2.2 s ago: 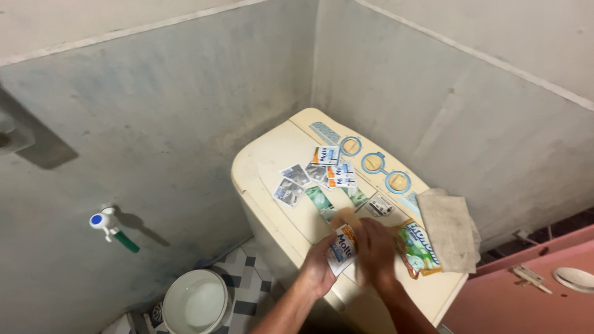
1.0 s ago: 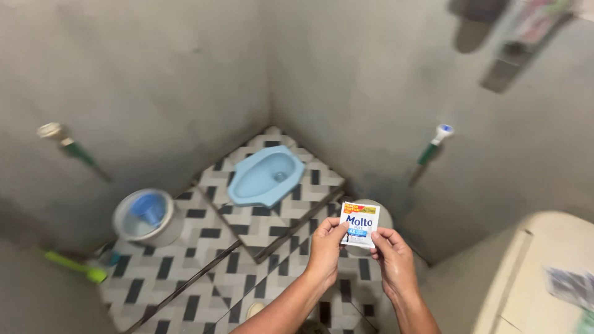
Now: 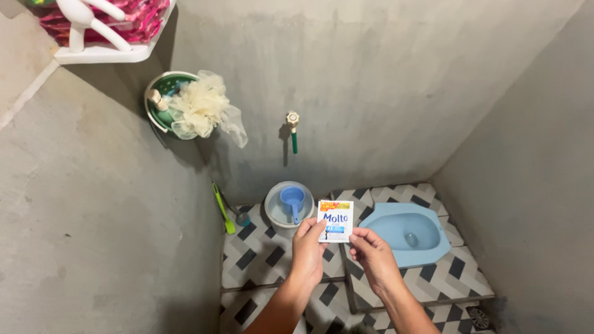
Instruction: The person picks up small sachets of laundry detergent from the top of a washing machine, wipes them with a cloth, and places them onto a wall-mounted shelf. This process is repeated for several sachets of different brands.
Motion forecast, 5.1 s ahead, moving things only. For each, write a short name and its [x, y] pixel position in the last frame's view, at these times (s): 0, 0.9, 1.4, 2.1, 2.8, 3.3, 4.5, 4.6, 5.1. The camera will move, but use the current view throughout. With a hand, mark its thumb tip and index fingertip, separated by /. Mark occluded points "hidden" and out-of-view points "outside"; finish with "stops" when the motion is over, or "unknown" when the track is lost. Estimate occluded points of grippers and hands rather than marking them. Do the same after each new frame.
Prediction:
white Molto sachet: [335, 221] [253, 106] [161, 84] [63, 29] outside outside outside outside outside
left hand: [322, 221]/[324, 219] [246, 117]/[248, 117] [164, 96]/[164, 92] [72, 55]/[74, 53] [78, 23]/[65, 19] [77, 35]/[66, 33] [97, 63]/[86, 61] [102, 66]/[89, 65] [112, 92]/[98, 95]
right hand: [353, 237]/[349, 233] [272, 122]/[269, 122] [185, 95]/[182, 92] [95, 53]/[85, 41] outside outside [13, 21]/outside [16, 19]/outside [93, 22]/[79, 19]

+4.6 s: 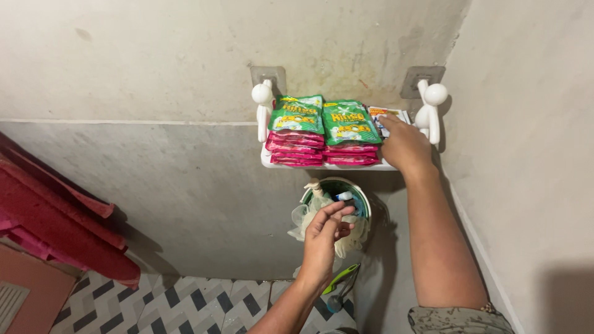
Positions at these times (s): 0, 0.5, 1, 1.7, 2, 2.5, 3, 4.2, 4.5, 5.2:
left hand: [335, 215]/[343, 203] [290, 226]/[297, 214] [133, 260]/[143, 245] outside outside outside outside unknown
right hand: [392, 142]/[381, 119] [360, 204]/[350, 191] [170, 248]/[161, 228] outside outside outside outside outside outside unknown

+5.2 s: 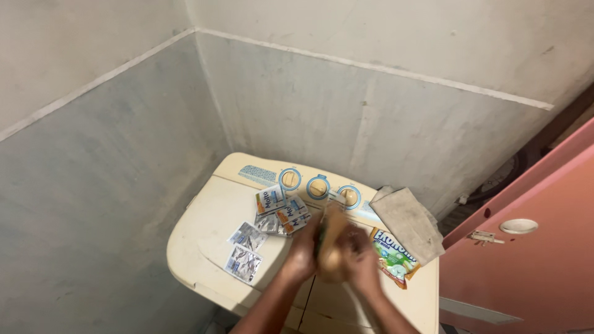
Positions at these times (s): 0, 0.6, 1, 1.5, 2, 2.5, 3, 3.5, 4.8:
orange wiping cloth: [332, 241] [339, 234] [389, 237] [340, 256] [340, 257] [334, 259] [332, 264] [333, 261] [378, 330]
long green-and-white sachet: [321, 230] [339, 237] [351, 241] [341, 253] [330, 266] [327, 296] [322, 280] [322, 263] outside
left hand: [318, 221]/[329, 223] [339, 234]/[349, 232] [346, 239]/[344, 216] [334, 237]/[344, 230] [328, 230]/[349, 233] [317, 227]/[339, 225] [314, 230]/[326, 229] [304, 240]/[327, 233] outside
right hand: [343, 240]/[344, 228] [350, 237]/[347, 219] [376, 214]/[370, 205] [353, 237]/[345, 227] [345, 249]/[345, 237] [338, 253]/[338, 233] [336, 255]/[330, 240] [338, 253]/[326, 239] outside

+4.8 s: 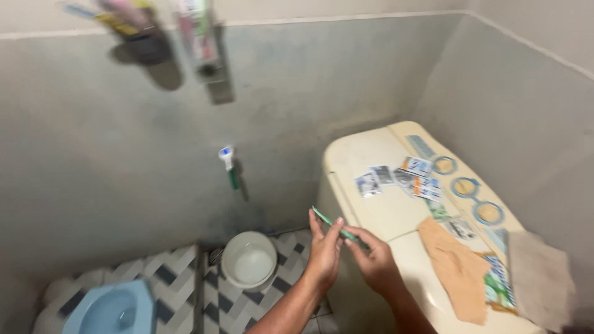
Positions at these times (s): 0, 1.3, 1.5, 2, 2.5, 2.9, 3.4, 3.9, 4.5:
long green-and-white sachet: [338, 227] outside outside hidden hidden hidden hidden hidden hidden
left hand: [337, 220]/[309, 212] outside outside unknown
right hand: [348, 242]/[344, 228] outside outside unknown

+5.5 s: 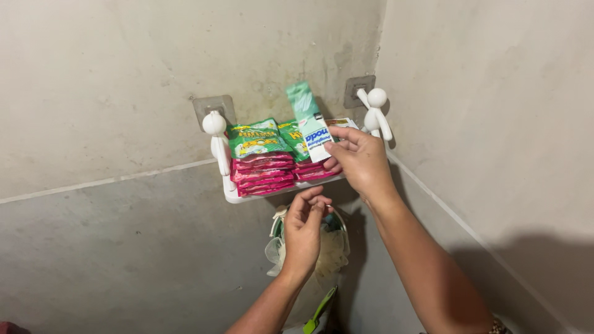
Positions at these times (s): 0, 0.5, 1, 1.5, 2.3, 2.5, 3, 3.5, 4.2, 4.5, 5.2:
long green-and-white sachet: [309, 122] [306, 134] [302, 126] [297, 117] hidden hidden hidden hidden hidden hidden hidden
left hand: [321, 201]/[323, 190] [325, 199]/[328, 187] [319, 200]/[322, 189] [289, 222]/[291, 212] [121, 283]/[126, 270] [47, 326]/[53, 313] outside unknown
right hand: [327, 145]/[325, 132] [325, 146]/[319, 134] [323, 147]/[321, 141] [322, 190]/[322, 172] [163, 260]/[158, 250] [100, 297]/[92, 289] outside outside unknown

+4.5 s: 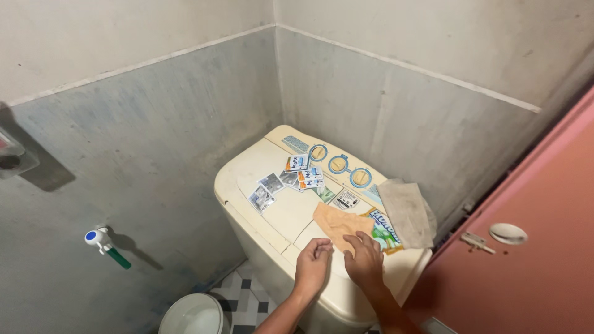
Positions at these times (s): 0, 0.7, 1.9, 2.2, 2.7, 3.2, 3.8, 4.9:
orange wiping cloth: [340, 225] [375, 213] [362, 156] [366, 165] [372, 179] [364, 186] [365, 187] [360, 181]
long green-and-white sachet: [324, 193] hidden hidden [355, 176] [356, 206] [350, 213] [346, 212] [343, 217]
left hand: [328, 249]/[331, 243] [328, 195]/[331, 182] [353, 173]/[369, 176] [356, 176]/[366, 172] [356, 190]/[365, 189] [345, 186]/[361, 194] [341, 183]/[363, 193] [335, 189]/[358, 197]
right hand: [347, 254]/[345, 235] [383, 212]/[380, 209] [353, 172]/[358, 160] [359, 176]/[372, 161] [375, 186]/[369, 182] [362, 190]/[370, 177] [367, 187]/[375, 176] [358, 192]/[361, 181]

